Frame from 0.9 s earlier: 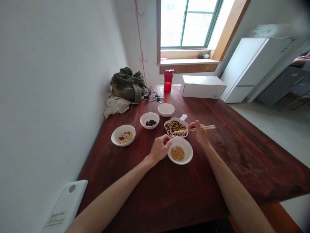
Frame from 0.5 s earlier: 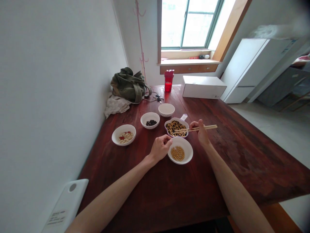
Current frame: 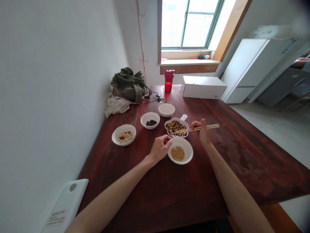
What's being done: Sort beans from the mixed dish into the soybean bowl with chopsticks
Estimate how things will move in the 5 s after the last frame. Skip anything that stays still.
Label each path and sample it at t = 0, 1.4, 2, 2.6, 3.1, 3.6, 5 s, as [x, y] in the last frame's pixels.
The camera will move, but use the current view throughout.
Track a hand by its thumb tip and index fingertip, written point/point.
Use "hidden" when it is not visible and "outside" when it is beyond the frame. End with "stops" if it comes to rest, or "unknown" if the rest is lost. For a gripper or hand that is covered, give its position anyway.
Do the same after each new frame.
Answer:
right hand: [204, 120]/[192, 130] [199, 121]/[190, 132] [203, 121]/[193, 132] [197, 122]/[190, 132] stops

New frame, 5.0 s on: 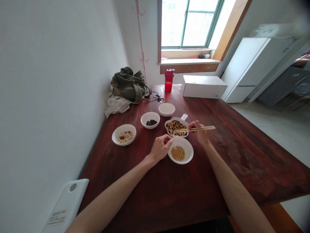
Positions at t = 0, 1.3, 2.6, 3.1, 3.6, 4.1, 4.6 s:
pair of wooden chopsticks: [195, 129] [198, 128] [195, 129] [198, 129] [200, 127] [224, 122] [277, 175]
right hand: [197, 121]/[189, 131] [205, 117]/[195, 129] [199, 119]/[190, 130] [208, 116]/[198, 130] [207, 117]/[196, 128] [246, 118]/[225, 123] [260, 170]/[266, 175]

